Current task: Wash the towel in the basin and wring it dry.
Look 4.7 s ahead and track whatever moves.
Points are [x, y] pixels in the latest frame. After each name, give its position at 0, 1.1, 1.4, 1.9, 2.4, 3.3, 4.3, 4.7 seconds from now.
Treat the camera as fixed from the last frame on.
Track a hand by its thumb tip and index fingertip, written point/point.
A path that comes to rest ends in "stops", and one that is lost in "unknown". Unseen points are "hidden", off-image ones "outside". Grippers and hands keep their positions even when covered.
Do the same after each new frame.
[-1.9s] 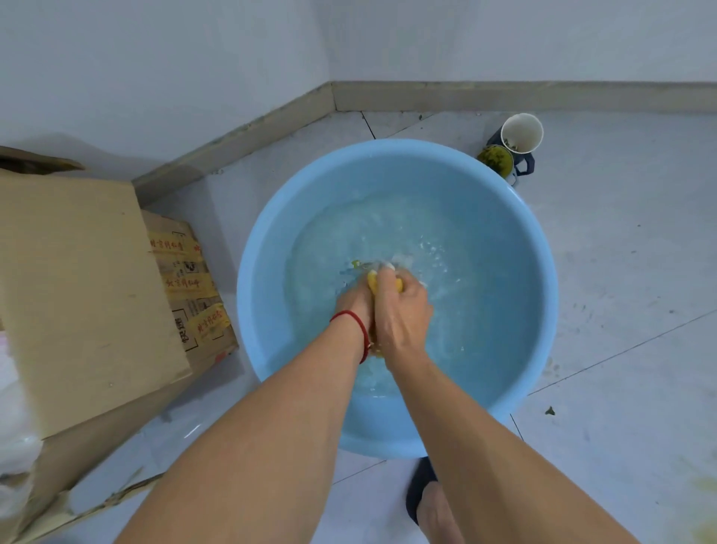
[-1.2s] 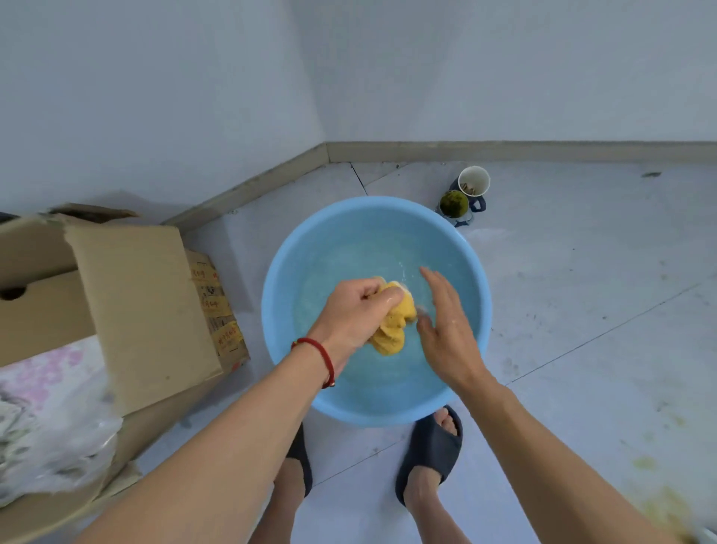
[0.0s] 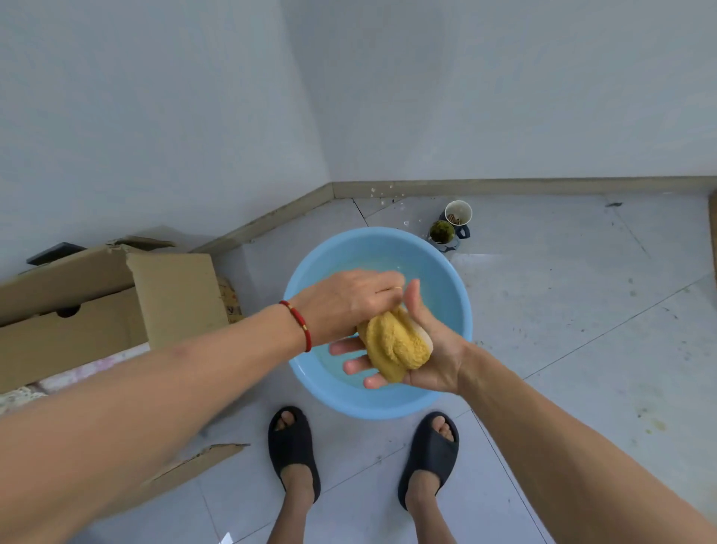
yellow towel with gray backing: [395, 342] [396, 346] [380, 326] [390, 335] [380, 330] [379, 320] hidden hidden
left hand: [389, 307]/[399, 304] [377, 309]/[390, 313] [352, 312]/[361, 315] [364, 314]/[369, 316] [356, 317]/[368, 313] [379, 360]/[382, 352] unknown
right hand: [391, 285]/[337, 332] [393, 301]/[340, 339] [375, 352]/[383, 348] [385, 318]/[367, 331] [374, 346]/[383, 341] [412, 333]/[396, 305] unknown

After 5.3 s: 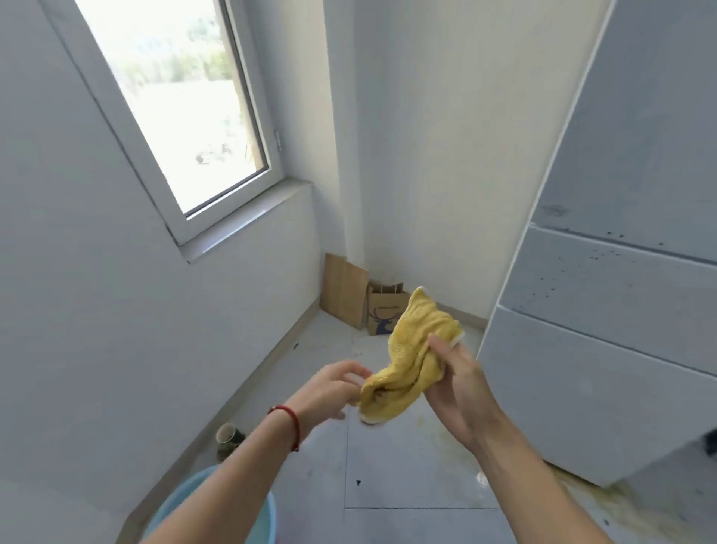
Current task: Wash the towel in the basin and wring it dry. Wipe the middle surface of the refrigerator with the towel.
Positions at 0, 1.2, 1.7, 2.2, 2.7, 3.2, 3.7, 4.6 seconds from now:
yellow towel with gray backing: [410, 357] [507, 329] [557, 296] [654, 259] outside outside [669, 84] outside
left hand: [362, 398]/[378, 384] [516, 289]/[497, 274] [545, 263]/[539, 269] [656, 199]/[629, 220] outside [606, 45]/[602, 34] [590, 44]/[595, 34] [701, 118]/[712, 33]
right hand: [429, 335]/[411, 324] [538, 324]/[547, 312] [606, 282]/[604, 291] [688, 260]/outside outside [696, 40]/outside [622, 113]/[665, 57] outside

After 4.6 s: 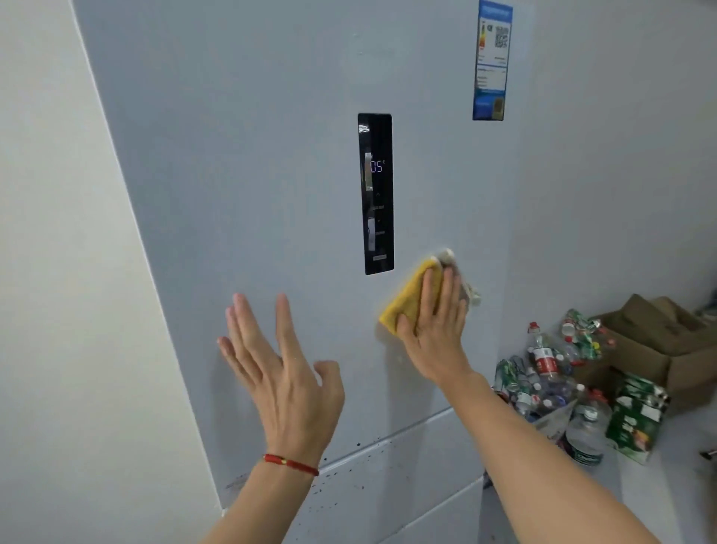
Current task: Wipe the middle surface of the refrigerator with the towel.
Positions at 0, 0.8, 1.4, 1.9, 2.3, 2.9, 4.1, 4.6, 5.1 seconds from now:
yellow towel with gray backing: [423, 295] [459, 292] [253, 364] [378, 358] [239, 420] [271, 437] [352, 413] [232, 475] [431, 384]
left hand: [314, 368]/[272, 300] [289, 388]/[296, 344] [185, 408]/[177, 377] [167, 434]/[182, 391] [162, 451]/[176, 423] [172, 475]/[193, 447] [168, 483]/[207, 479] [148, 488]/[180, 483] [258, 487]/[208, 450]
right hand: [402, 311]/[431, 274] [441, 296]/[476, 268] [216, 399]/[232, 344] [359, 355]/[400, 336] [246, 448]/[210, 414] [255, 433]/[302, 421] [336, 402]/[382, 398] [200, 469]/[265, 458] [418, 365]/[458, 358]

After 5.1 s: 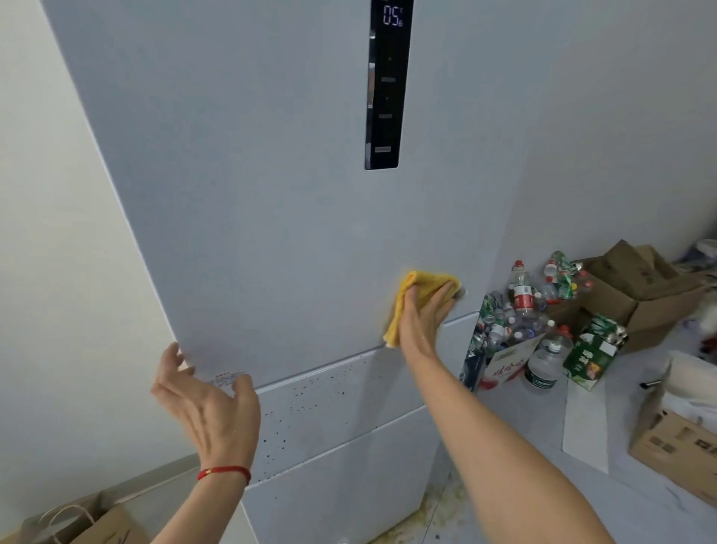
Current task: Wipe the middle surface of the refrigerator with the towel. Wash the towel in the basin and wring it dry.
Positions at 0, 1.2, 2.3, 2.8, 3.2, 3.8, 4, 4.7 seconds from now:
yellow towel with gray backing: [421, 301] [415, 304] [163, 505] outside outside hidden hidden outside
left hand: [239, 385]/[184, 346] [210, 394]/[178, 339] [102, 500]/[123, 492] outside unknown
right hand: [410, 281]/[452, 277] [415, 288]/[443, 296] [185, 452]/[139, 482] outside outside unknown

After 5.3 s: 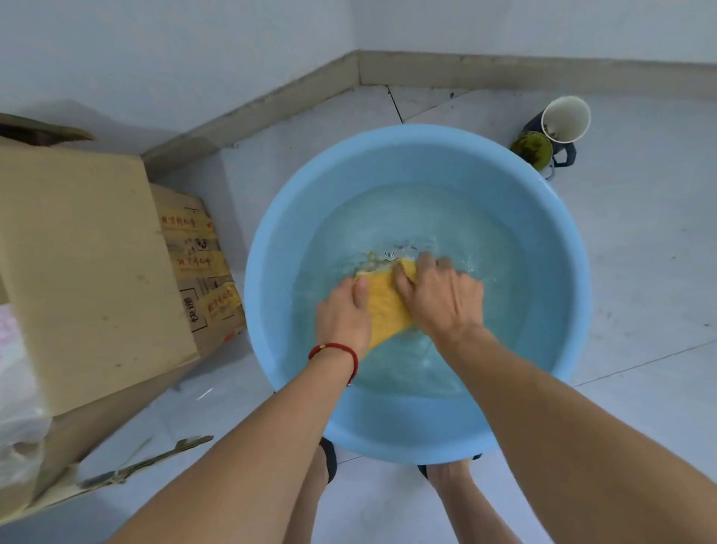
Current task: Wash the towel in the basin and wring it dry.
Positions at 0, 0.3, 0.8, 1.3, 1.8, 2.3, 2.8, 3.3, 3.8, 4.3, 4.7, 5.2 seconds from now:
yellow towel with gray backing: [385, 302] [386, 297] [389, 295] [396, 298] [399, 298] [399, 277] [392, 290] [400, 294] [401, 279] [420, 298] [495, 337] [602, 476]
left hand: [360, 275]/[363, 293] [356, 264]/[352, 273] [360, 274]/[364, 270] [342, 265]/[333, 286] [342, 285]/[342, 266] [386, 265]/[400, 282] [367, 264]/[372, 278] [374, 281]/[378, 296] [386, 277]/[402, 292] [397, 252]/[391, 277] [544, 335]/[521, 323] outside/[611, 339]
right hand: [400, 263]/[425, 267] [391, 280]/[388, 264] [413, 263]/[443, 266] [450, 289]/[488, 314] [465, 296]/[462, 281] [376, 259]/[391, 276] [414, 276]/[406, 271] [440, 249]/[450, 255] [394, 257]/[387, 277] [464, 253]/[460, 291] [426, 401]/[456, 315] outside/[648, 430]

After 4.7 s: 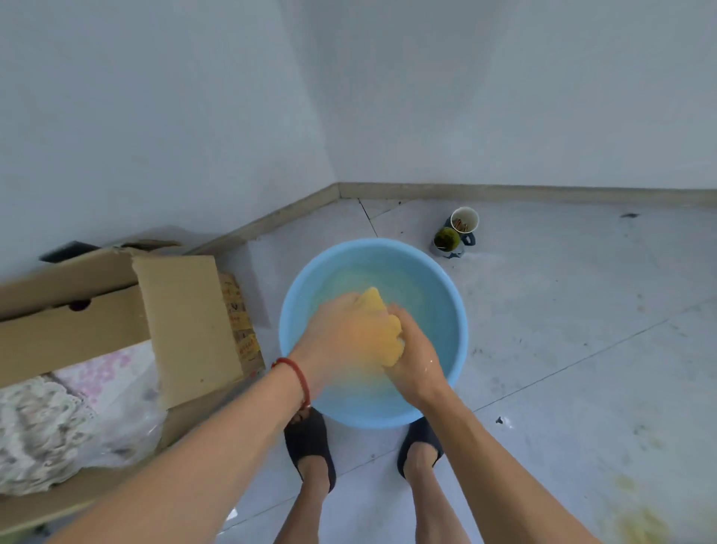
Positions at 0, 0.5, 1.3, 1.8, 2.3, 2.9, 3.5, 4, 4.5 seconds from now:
yellow towel with gray backing: [379, 323] [388, 343] [384, 351] [398, 361] [372, 344] [389, 349] [381, 349] [374, 348] [399, 376]
left hand: [381, 316]/[381, 316] [382, 393]/[400, 317] [357, 356]/[367, 348] [372, 374]/[368, 360] [355, 332]/[370, 317] [362, 350]/[364, 343] [355, 340]/[364, 326] [368, 384]/[359, 366] [393, 350]/[382, 332]
right hand: [363, 353]/[371, 320] [385, 379]/[381, 323] [384, 383]/[389, 360] [406, 340]/[396, 328] [366, 370]/[369, 357] [378, 358]/[378, 341] [365, 378]/[373, 376] [379, 348]/[381, 330] [381, 328]/[333, 365]

